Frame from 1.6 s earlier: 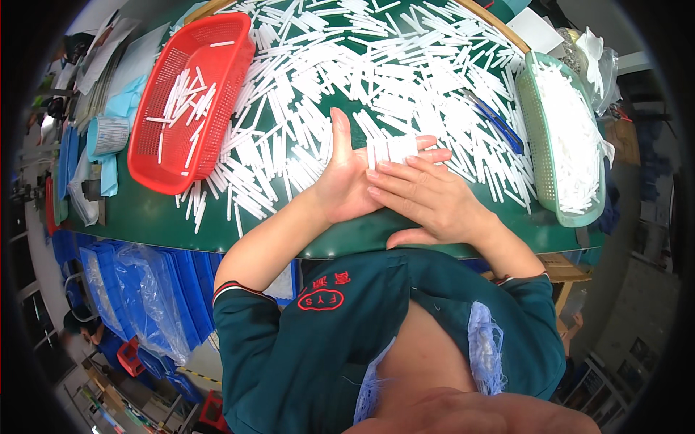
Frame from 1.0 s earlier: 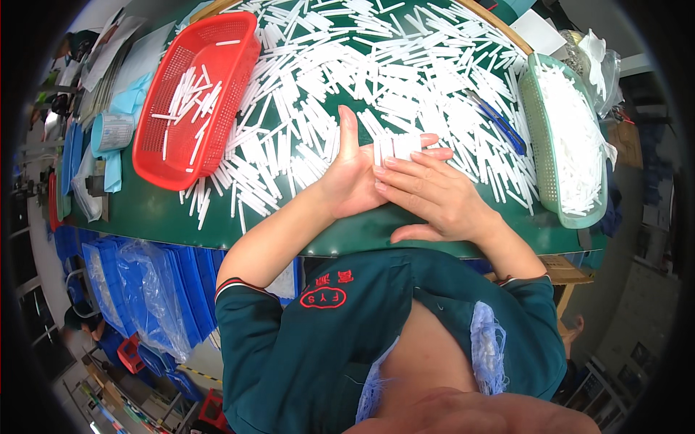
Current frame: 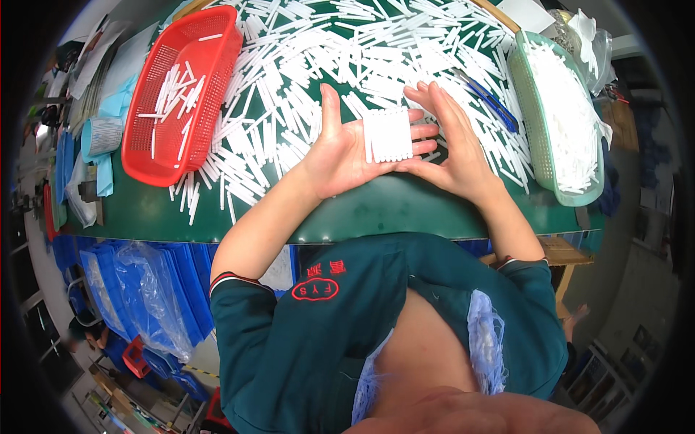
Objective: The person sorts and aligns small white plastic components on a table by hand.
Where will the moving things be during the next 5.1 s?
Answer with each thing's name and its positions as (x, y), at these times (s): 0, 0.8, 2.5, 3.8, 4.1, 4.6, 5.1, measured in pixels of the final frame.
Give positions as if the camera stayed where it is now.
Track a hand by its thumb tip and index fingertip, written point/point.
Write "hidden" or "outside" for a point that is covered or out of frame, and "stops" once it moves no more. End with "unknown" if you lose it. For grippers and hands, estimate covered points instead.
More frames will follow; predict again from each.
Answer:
large bunch of white plastic sticks: hidden hidden hidden (460, 33) (459, 31) (419, 22) (425, 31)
left hand: (312, 80)/(418, 112) (313, 83)/(416, 112) outside (452, 39)/(447, 22) (441, 27)/(441, 16) (404, 24)/(418, 6) (402, 32)/(415, 16)
right hand: (405, 162)/(429, 84) (405, 170)/(412, 99) (393, 182)/(394, 130) (389, 152)/(399, 102) stops

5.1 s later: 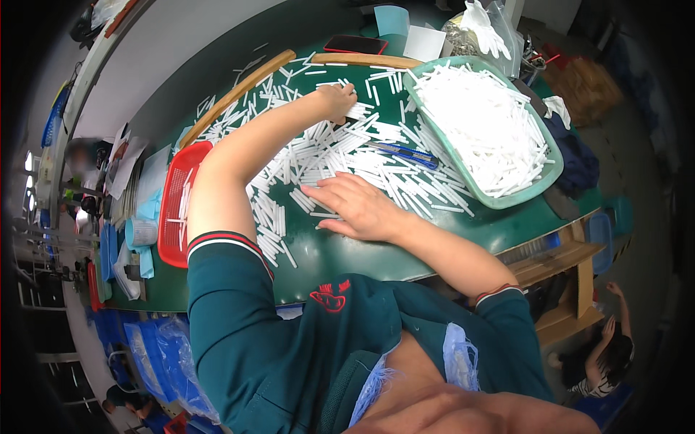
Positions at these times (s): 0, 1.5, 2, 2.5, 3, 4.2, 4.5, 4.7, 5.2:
large bunch of white plastic sticks: (357, 111) hidden (307, 129) (302, 121) (296, 113) (307, 169) (315, 195) (324, 208) (328, 215)
left hand: (338, 120)/(346, 101) (333, 121)/(337, 115) (314, 103)/(320, 105) (308, 123)/(315, 121) (294, 121)/(295, 118) (297, 164)/(315, 159) (309, 196)/(331, 178) (317, 205)/(339, 197) (322, 216)/(343, 199)
right hand: (326, 224)/(307, 187) (317, 162)/(307, 101) (305, 151)/(300, 101) (298, 165)/(292, 122) (316, 174)/(322, 122) (316, 192)/(319, 135) (324, 204)/(315, 150) (327, 216)/(317, 166) (338, 209)/(323, 176)

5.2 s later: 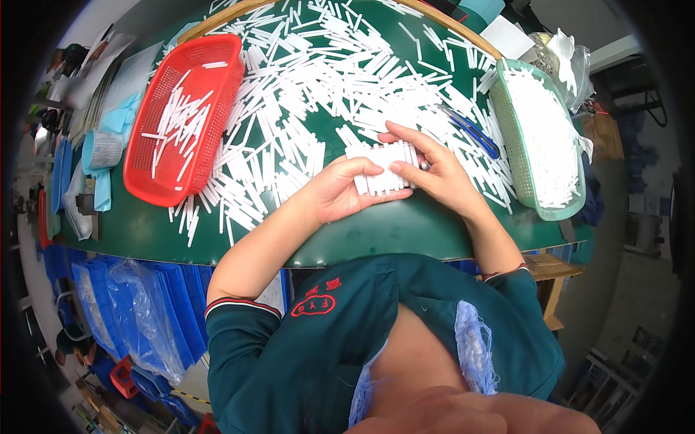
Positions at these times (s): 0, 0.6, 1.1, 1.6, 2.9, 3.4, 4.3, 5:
large bunch of white plastic sticks: (382, 169) (388, 178) (390, 182) (387, 183) (387, 171) (384, 168) (374, 173) (343, 179)
left hand: (378, 170)/(398, 156) (387, 182)/(403, 164) (391, 182)/(412, 168) (389, 183)/(406, 171) (378, 175)/(401, 156) (378, 174)/(399, 154) (371, 180)/(390, 153) (343, 155)/(367, 153)
right hand: (399, 167)/(390, 123) (401, 168)/(395, 147) (421, 141)/(422, 138) (408, 158)/(407, 153) (394, 193)/(403, 110) (406, 170)/(409, 115) (525, 110)/(520, 104) (336, 206)/(339, 142)

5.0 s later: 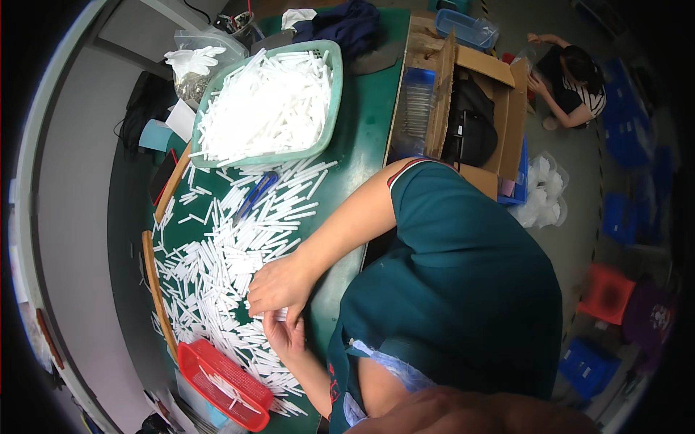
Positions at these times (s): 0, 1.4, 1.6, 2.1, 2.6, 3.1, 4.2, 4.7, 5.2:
large bunch of white plastic sticks: (280, 315) (267, 298) (272, 298) (276, 295) (281, 300) (274, 293) (276, 294) (269, 298) (268, 297)
left hand: (263, 309)/(266, 290) (266, 305)/(259, 275) (278, 310)/(262, 272) (235, 316)/(260, 265) (236, 315)/(263, 257) (236, 316)/(261, 259) (237, 317)/(265, 259) (229, 330)/(250, 267) (229, 330)/(249, 267)
right hand: (298, 326)/(252, 313) (276, 291)/(225, 275) (274, 288)/(229, 279) (282, 285)/(252, 284) (307, 313)/(252, 306) (282, 298)/(234, 286) (284, 296)/(233, 289) (293, 292)/(219, 277) (293, 294)/(221, 285)

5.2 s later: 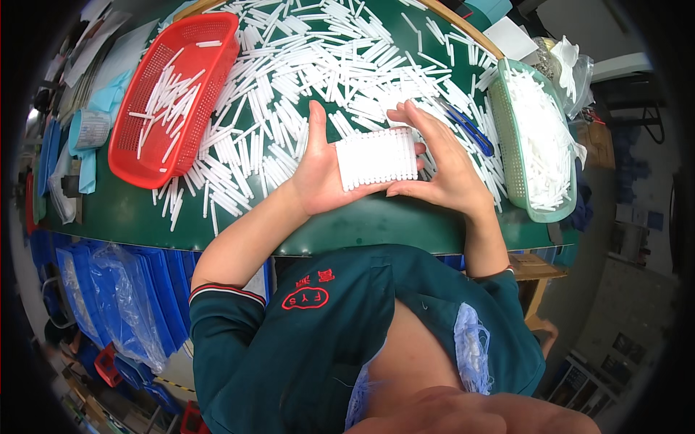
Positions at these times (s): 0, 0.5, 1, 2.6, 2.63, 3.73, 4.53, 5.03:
large bunch of white plastic sticks: (376, 158) (377, 161) (381, 165) (365, 148) (365, 147) (354, 132) stops
right hand: (394, 195)/(407, 101) (391, 192)/(395, 119) (378, 204)/(388, 123) (396, 176)/(402, 108) (396, 175)/(403, 106) (394, 146)/(388, 145) (393, 147)/(386, 151) (395, 148)/(386, 151)

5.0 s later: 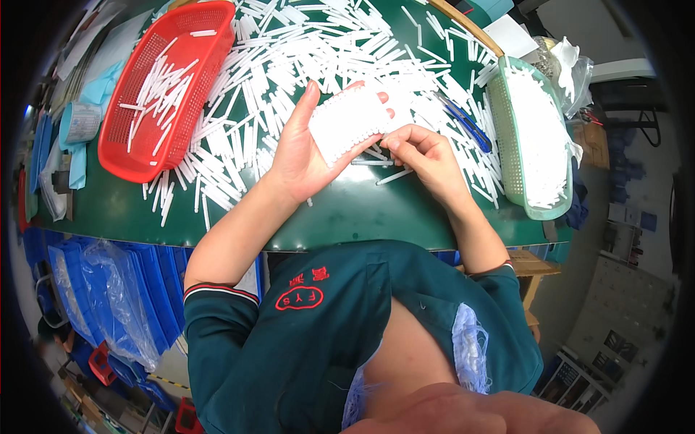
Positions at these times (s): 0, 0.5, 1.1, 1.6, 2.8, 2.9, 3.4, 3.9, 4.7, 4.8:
large bunch of white plastic sticks: (349, 124) (350, 127) (353, 128) (351, 128) (363, 141) (364, 141) (364, 144) (370, 158) (339, 126) (341, 130)
left hand: (309, 80)/(365, 85) (307, 77)/(370, 89) (311, 82)/(372, 90) (307, 82)/(370, 89) (333, 82)/(397, 106) (340, 90)/(393, 107) (352, 100)/(383, 114) (373, 123)/(393, 131) (372, 125)/(370, 128) (376, 130)/(373, 129)
right hand: (392, 142)/(383, 145) (431, 141)/(432, 136) (392, 143)/(404, 102) (397, 139)/(403, 98) (393, 166)/(408, 92) (391, 169)/(405, 92) (399, 163)/(394, 98) (390, 176)/(405, 92) (386, 148)/(372, 145) (388, 145)/(373, 145)

